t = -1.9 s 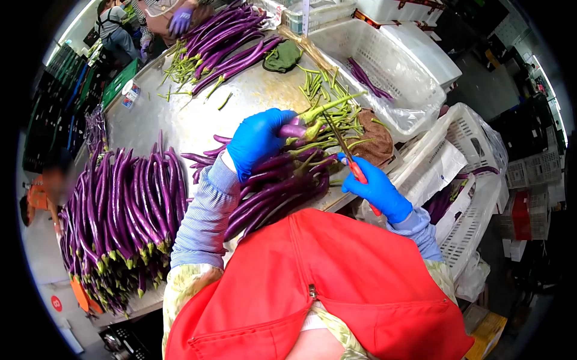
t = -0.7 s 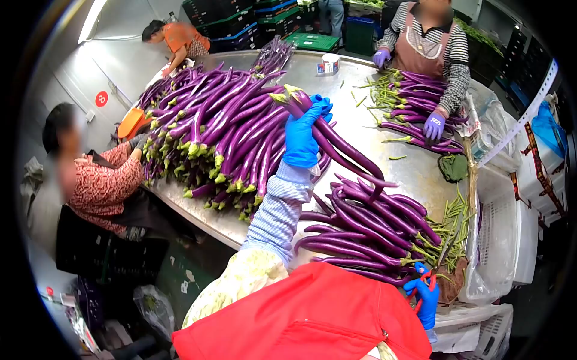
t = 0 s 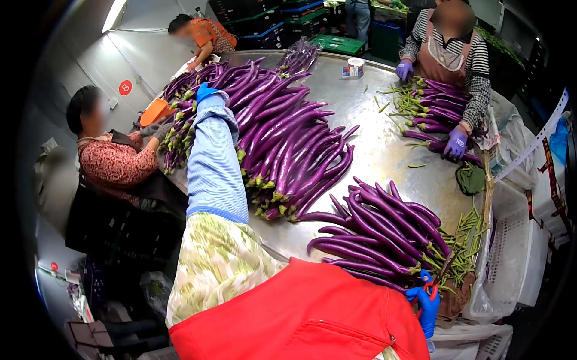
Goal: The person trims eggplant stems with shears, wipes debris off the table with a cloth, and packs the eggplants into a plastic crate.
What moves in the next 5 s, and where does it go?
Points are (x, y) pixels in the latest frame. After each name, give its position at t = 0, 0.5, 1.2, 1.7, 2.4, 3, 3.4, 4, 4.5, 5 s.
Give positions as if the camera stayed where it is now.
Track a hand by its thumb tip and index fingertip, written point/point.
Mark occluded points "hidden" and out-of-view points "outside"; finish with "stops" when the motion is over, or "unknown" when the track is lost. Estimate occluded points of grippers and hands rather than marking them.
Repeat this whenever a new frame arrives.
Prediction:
red-handled shears: (435, 285) (435, 287) (458, 292) (458, 290) (455, 291) (450, 293) (445, 293) (443, 290) (442, 294) (439, 273)
bunch of purple eggplants: (225, 92) (230, 106) hidden hidden hidden hidden hidden hidden hidden hidden
bunch of purple eggplants: hidden hidden (435, 227) (434, 218) (457, 219) (450, 245) (444, 247) (430, 253) (442, 219) (438, 222)
left hand: (199, 85)/(209, 91) (294, 140)/(304, 128) (427, 229)/(438, 217) (416, 225)/(431, 209) (436, 216)/(461, 198) (433, 241)/(469, 224) (429, 247)/(465, 230) (419, 257)/(454, 251) (429, 216)/(455, 194) (427, 221)/(454, 202)
right hand: (419, 291)/(425, 275) (422, 291)/(429, 275) (448, 290)/(449, 279) (449, 286)/(452, 276) (446, 290)/(452, 278) (437, 301)/(448, 285) (433, 301)/(439, 291) (432, 297)/(443, 282) (427, 301)/(434, 286) (424, 278)/(437, 264)

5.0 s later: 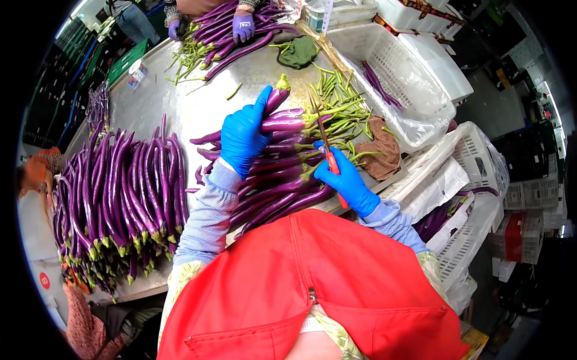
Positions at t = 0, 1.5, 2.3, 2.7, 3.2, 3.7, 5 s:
red-handled shears: (328, 153) (337, 157) (334, 159) (333, 161) (357, 144) (361, 147) (341, 162)
bunch of purple eggplants: (257, 124) (57, 216) (61, 243) (61, 243) hidden hidden hidden
bunch of purple eggplants: hidden hidden hidden hidden (242, 159) (261, 155) (254, 147)
left hand: (264, 127)/(268, 89) (67, 203)/(66, 204) (67, 228)/(65, 198) (62, 222)/(57, 199) (228, 177)/(223, 154) (271, 177)/(285, 134) (265, 155)/(254, 105)
right hand: (318, 172)/(319, 147) (324, 166)/(321, 147) (322, 170)/(316, 147) (320, 173)/(316, 149) (343, 151)/(339, 135) (348, 152)/(338, 142) (336, 181)/(336, 155)

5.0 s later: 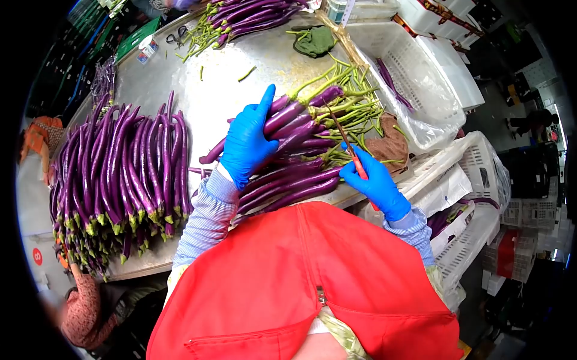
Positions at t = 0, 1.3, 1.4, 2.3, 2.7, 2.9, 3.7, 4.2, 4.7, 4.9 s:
red-handled shears: (352, 155) (351, 161) (350, 161) (337, 156) (338, 161) (341, 159) (340, 160) (345, 177) (323, 169) (327, 175)
bunch of purple eggplants: (266, 130) (272, 160) (269, 160) (152, 171) (249, 190) (250, 186) (251, 190) (249, 179) (264, 184) (244, 182)
left hand: (276, 140)/(271, 87) (289, 166)/(297, 117) (288, 166)/(295, 117) (154, 150)/(141, 128) (273, 196)/(271, 177) (275, 194)/(270, 173) (266, 200)/(267, 185) (260, 190)/(257, 165) (284, 197)/(282, 172) (272, 188)/(269, 166)
right hand: (346, 174)/(348, 147) (352, 180)/(350, 161) (348, 178)/(346, 164) (331, 172)/(322, 156) (332, 176)/(322, 167) (336, 172)/(325, 168) (333, 175)/(325, 163) (339, 192)/(329, 170) (321, 188)/(317, 176) (323, 182)/(314, 172)

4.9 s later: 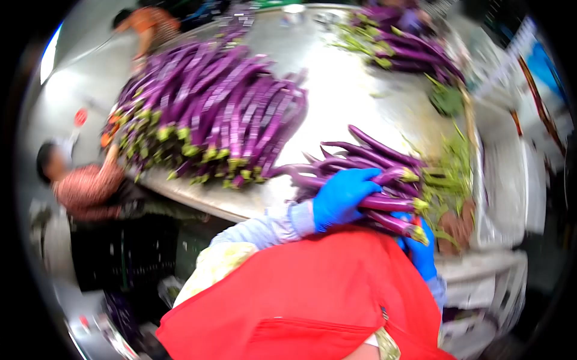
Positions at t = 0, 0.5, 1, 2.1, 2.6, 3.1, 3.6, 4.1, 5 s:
red-handled shears: (410, 225) (414, 216) (409, 208) (446, 220) (460, 234) (455, 228) (455, 229) (449, 230) (437, 227)
bunch of purple eggplants: (352, 191) (159, 48) (146, 76) hidden hidden hidden hidden hidden hidden
bunch of purple eggplants: hidden hidden hidden (373, 157) (397, 164) (385, 158) (381, 150) (375, 174) (365, 172)
left hand: (369, 210)/(381, 192) (125, 41)/(137, 42) (157, 70)/(150, 70) (360, 163)/(367, 148) (410, 166)/(416, 158) (389, 152)/(403, 144) (387, 150)/(387, 141) (381, 186)/(386, 173) (367, 186)/(377, 167)
right hand: (405, 228)/(401, 216) (398, 227)/(397, 211) (395, 221)/(393, 207) (433, 222)/(436, 204) (448, 235)/(450, 220) (446, 227)/(446, 215) (447, 228)/(447, 216) (440, 230)/(442, 216) (426, 244)/(434, 222)

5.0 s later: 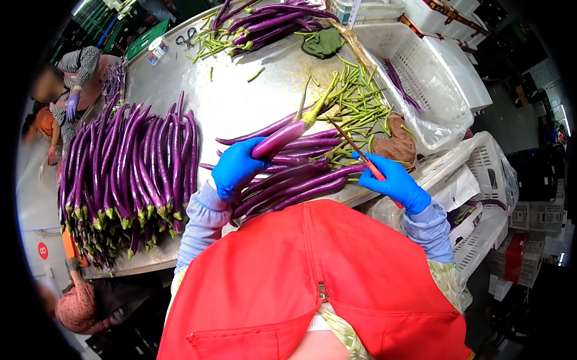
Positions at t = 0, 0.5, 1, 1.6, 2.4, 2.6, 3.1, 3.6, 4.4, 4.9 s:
red-handled shears: (364, 159) (356, 161) (361, 161) (367, 162) (377, 170) (368, 171) (368, 174) (365, 163) (342, 169) (358, 145)
bunch of purple eggplants: (261, 153) (272, 162) (257, 159) (259, 167) (265, 176) (271, 179) (269, 175) (269, 183) (277, 178) (204, 147)
left hand: (270, 164)/(271, 142) (277, 175)/(282, 153) (260, 175)/(271, 154) (260, 185)/(270, 162) (258, 196)/(275, 157) (261, 199)/(278, 164) (261, 194)/(279, 162) (256, 205)/(284, 182) (266, 198)/(292, 166) (223, 162)/(215, 123)
right hand: (362, 180)/(359, 156) (354, 177)/(354, 160) (361, 180)/(356, 157) (369, 178)/(356, 153) (381, 186)/(365, 163) (375, 184)/(358, 161) (372, 188)/(363, 170) (371, 188)/(348, 172) (346, 188)/(331, 174) (348, 160)/(337, 146)

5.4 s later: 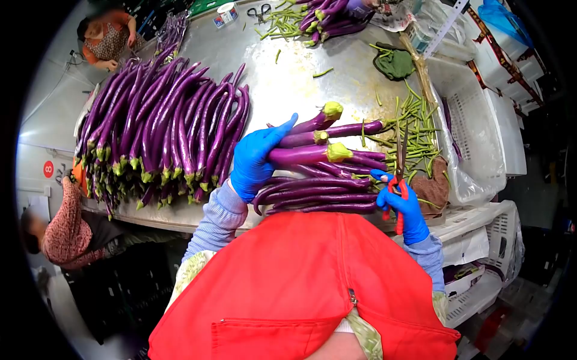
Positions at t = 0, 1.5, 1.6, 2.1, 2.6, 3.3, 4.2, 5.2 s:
red-handled shears: (398, 180) (382, 183) (381, 182) (378, 177) (377, 179) (375, 183) (406, 184) (428, 178)
bunch of purple eggplants: (288, 148) (187, 114) (183, 117) (214, 127) (185, 123) (185, 123) hidden hidden
single long purple eggplant: (347, 130) (347, 130) (347, 130) (347, 130) (347, 130) (347, 130) (347, 130) (312, 124)
left hand: (289, 151)/(299, 118) (176, 106)/(175, 107) (166, 116)/(174, 110) (211, 114)/(229, 97) (220, 108)/(211, 88) (230, 126)/(208, 97) (302, 132)/(301, 109) (327, 129)/(336, 119)
right hand: (387, 193)/(380, 176) (368, 198)/(366, 175) (366, 199)/(364, 178) (365, 195)/(361, 171) (366, 196)/(362, 171) (365, 200)/(363, 173) (396, 184)/(397, 159) (417, 182)/(416, 163)

